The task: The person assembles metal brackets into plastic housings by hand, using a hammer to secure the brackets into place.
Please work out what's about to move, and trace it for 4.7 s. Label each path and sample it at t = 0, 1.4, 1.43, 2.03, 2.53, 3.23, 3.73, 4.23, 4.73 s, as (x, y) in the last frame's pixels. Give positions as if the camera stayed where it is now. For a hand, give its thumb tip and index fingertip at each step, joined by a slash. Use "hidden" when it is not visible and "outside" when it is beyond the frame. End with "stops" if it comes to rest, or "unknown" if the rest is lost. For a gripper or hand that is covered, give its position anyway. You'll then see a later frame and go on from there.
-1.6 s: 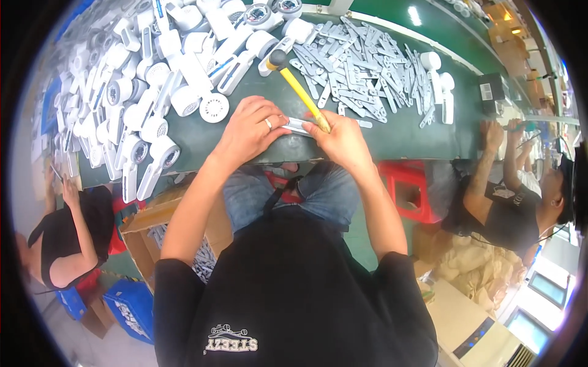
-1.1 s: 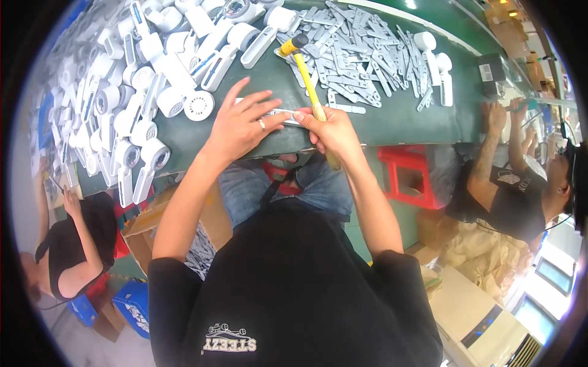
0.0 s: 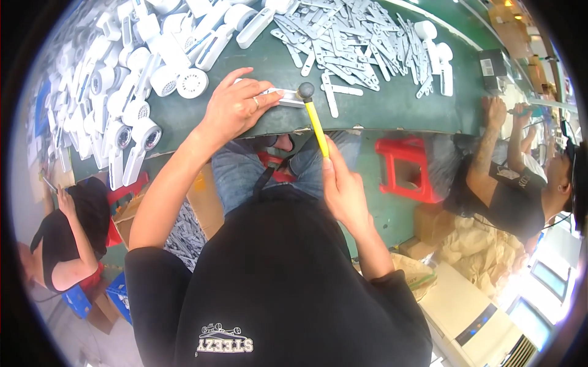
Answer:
yellow-handled mallet: (317, 128) (311, 102) (321, 97) (290, 116) (450, 74) (445, 141) (319, 84) (343, 78) (327, 128)
white plastic fan housing: (271, 95) (282, 81) (283, 80) (285, 78) (173, 93) (58, 70) hidden hidden hidden
white plastic fan housing: (446, 68) (446, 68) (446, 68) (446, 68) (439, 61) (407, 122) (266, 101) (279, 96) (275, 90)
flat grey bracket strip: (287, 95) (271, 91) (271, 89) (268, 94) (162, 119) hidden hidden hidden hidden
flat grey bracket strip: (330, 95) (330, 95) (330, 95) (330, 95) (330, 95) (330, 95) (330, 95) (335, 101) (318, 133)
left hand: (272, 103)/(281, 95) (264, 110)/(268, 96) (263, 110)/(266, 97) (267, 108)/(250, 87) (162, 138)/(145, 118) (57, 73)/(54, 76) (94, 36)/(95, 26) (288, 110)/(288, 94) (309, 132)/(305, 125)
right hand: (332, 167)/(333, 142) (326, 142)/(327, 114) (330, 144)/(330, 116) (310, 157)/(311, 127) (430, 85)/(442, 86) (421, 156)/(417, 152) (308, 115)/(313, 127) (329, 112)/(340, 114) (320, 153)/(330, 134)

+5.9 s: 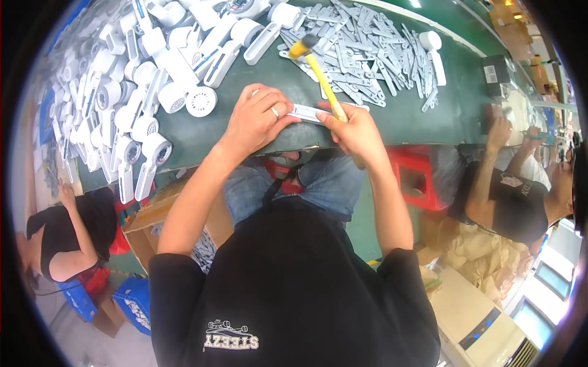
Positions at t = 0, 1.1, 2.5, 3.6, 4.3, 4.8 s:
yellow-handled mallet: (323, 84) (354, 143) (325, 131) (347, 130) (394, 87) (406, 100)
white plastic fan housing: (285, 109) (296, 110) (299, 105) (303, 105) (132, 92) (64, 96)
flat grey bracket strip: (307, 113) (316, 118) (280, 118) (281, 118) (114, 117) hidden
left hand: (295, 119)/(288, 110) (301, 115)/(309, 111) (281, 122)/(273, 92) (283, 125)/(250, 80) (109, 109)/(117, 95) (60, 107)/(60, 108)
right hand: (319, 116)/(320, 111) (358, 187)/(360, 160) (341, 183)/(341, 150) (354, 175)/(355, 148) (378, 110)/(382, 97) (385, 118)/(392, 106)

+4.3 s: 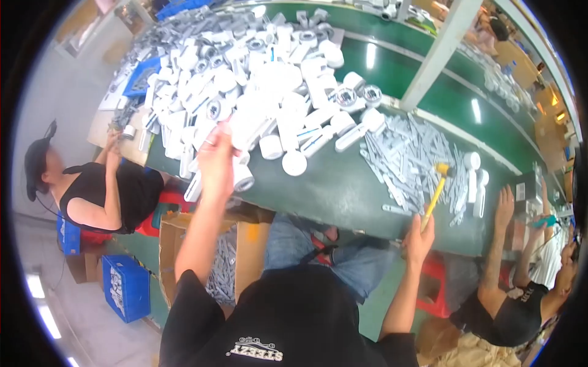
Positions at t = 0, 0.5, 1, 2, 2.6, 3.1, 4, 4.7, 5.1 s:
yellow-handled mallet: (434, 198) (440, 211) (494, 215) (431, 224) (416, 215) (412, 197) (400, 199) (390, 247) (404, 247)
white plastic fan housing: (246, 124) (166, 75) hidden hidden hidden hidden hidden hidden hidden
white plastic fan housing: (481, 191) (481, 191) (486, 199) (369, 204) (369, 204) (362, 200) (364, 201) (370, 204) (372, 212)
flat grey bracket strip: (397, 210) (397, 210) (397, 210) (394, 208) (383, 229) (376, 211) (375, 211) (381, 215) (376, 224)
left hand: (225, 125)/(232, 117) (160, 81)/(159, 82) (176, 66)/(175, 59) (378, 203)/(377, 197) (361, 222)/(371, 219) (361, 211)/(372, 186) (366, 210)/(368, 201) (368, 210)/(379, 209) (364, 203)/(378, 209)
right hand: (417, 214)/(422, 205) (420, 223)/(428, 214) (474, 223)/(490, 224) (405, 244)/(419, 228) (389, 233)/(385, 228) (389, 218)/(388, 217) (383, 215)/(380, 216) (386, 277)/(394, 260) (391, 274)/(397, 257)

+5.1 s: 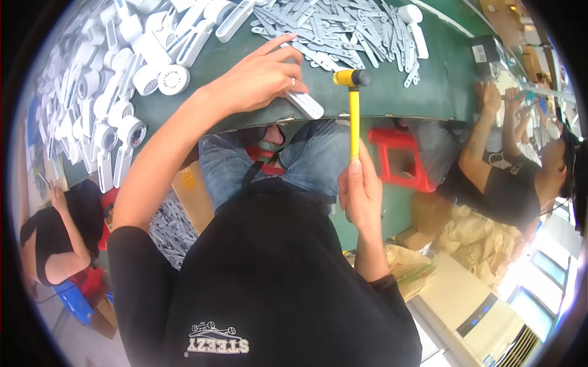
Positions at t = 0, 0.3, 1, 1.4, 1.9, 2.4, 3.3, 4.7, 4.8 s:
yellow-handled mallet: (355, 121) (333, 109) (306, 98) (295, 106) (446, 59) (394, 71) (305, 72) (356, 51) (325, 47)
white plastic fan housing: (292, 90) (280, 73) (279, 73) (287, 70) (209, 89) (37, 109) hidden hidden hidden
white plastic fan housing: hidden hidden (429, 42) (429, 42) (432, 43) (337, 56) (250, 73) (245, 71) (244, 72)
flat grey bracket strip: (304, 103) (263, 86) (265, 81) (267, 83) (193, 114) (39, 117) hidden hidden hidden
flat grey bracket strip: hidden hidden hidden hidden hidden hidden hidden (308, 75) (288, 80)
left hand: (280, 85)/(301, 85) (252, 97)/(268, 76) (255, 98)/(260, 83) (260, 97)/(247, 62) (186, 136)/(175, 117) (38, 120)/(39, 123) unknown
right hand: (350, 159)/(350, 136) (341, 154)/(343, 125) (320, 140)/(321, 113) (312, 145)/(310, 116) (430, 67)/(435, 71) (372, 97)/(372, 94) (306, 103)/(315, 102) (327, 80)/(324, 83) (306, 83)/(305, 82)

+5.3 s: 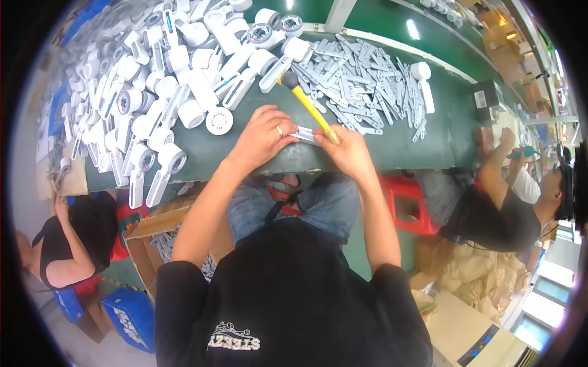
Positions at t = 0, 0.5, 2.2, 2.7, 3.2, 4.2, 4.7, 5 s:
yellow-handled mallet: (312, 110) (328, 110) (340, 164) (367, 161) (336, 149) (444, 106) (462, 91) (440, 106)
white plastic fan housing: (287, 130) (290, 128) (300, 134) (321, 134) (313, 133) (315, 135) (157, 117) (65, 102)
white plastic fan housing: (424, 84) (424, 84) (424, 84) (424, 84) (424, 84) (424, 84) (436, 84) (391, 104)
flat grey bracket strip: (305, 135) (306, 135) (313, 135) (302, 141) (298, 140) (289, 151) (162, 144) (70, 114)
left hand: (294, 140)/(296, 126) (294, 139)/(293, 129) (299, 137)/(311, 129) (282, 145)/(297, 129) (292, 154)/(296, 140) (280, 162)/(279, 142) (147, 168)/(151, 155) (68, 119)/(69, 119)
right hand: (318, 134)/(319, 131) (315, 135)/(310, 138) (346, 196)/(350, 172) (369, 194)/(369, 174) (347, 187)/(347, 162) (430, 125)/(445, 118) (439, 103)/(442, 107) (421, 127)/(421, 144)

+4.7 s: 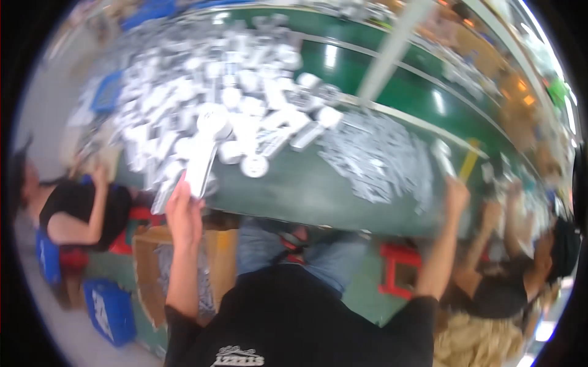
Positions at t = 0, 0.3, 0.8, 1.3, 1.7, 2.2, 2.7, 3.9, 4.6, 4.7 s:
yellow-handled mallet: (468, 165) (443, 180) (368, 190) (361, 186) (395, 208) (430, 188) (378, 219) (341, 175) (354, 180) (352, 181)
white plastic fan housing: (205, 149) (121, 94) (125, 74) hidden hidden hidden hidden hidden hidden hidden
white plastic fan housing: (445, 159) (400, 177) (328, 195) (315, 193) (311, 201) (311, 201) (311, 201) (309, 196) stops
flat grey bracket strip: (198, 171) (120, 107) hidden hidden hidden hidden hidden hidden hidden hidden
flat grey bracket strip: hidden hidden hidden hidden hidden (417, 199) (350, 220) (325, 202) stops
left hand: (180, 187)/(186, 176) (118, 111)/(117, 111) (126, 80)/(121, 82) (160, 84)/(164, 71) (318, 191)/(325, 180) (346, 206)/(354, 195) (343, 227)/(346, 227) (311, 205)/(312, 197) (315, 204)/(322, 195) (315, 204)/(326, 196)
right hand: (445, 177)/(448, 181) (424, 199)/(422, 214) (360, 209)/(358, 224) (349, 209)/(353, 228) (371, 227)/(371, 222) (412, 202)/(416, 211) (344, 242)/(353, 230) (335, 205)/(337, 199) (336, 200)/(334, 202) (335, 199)/(333, 201)

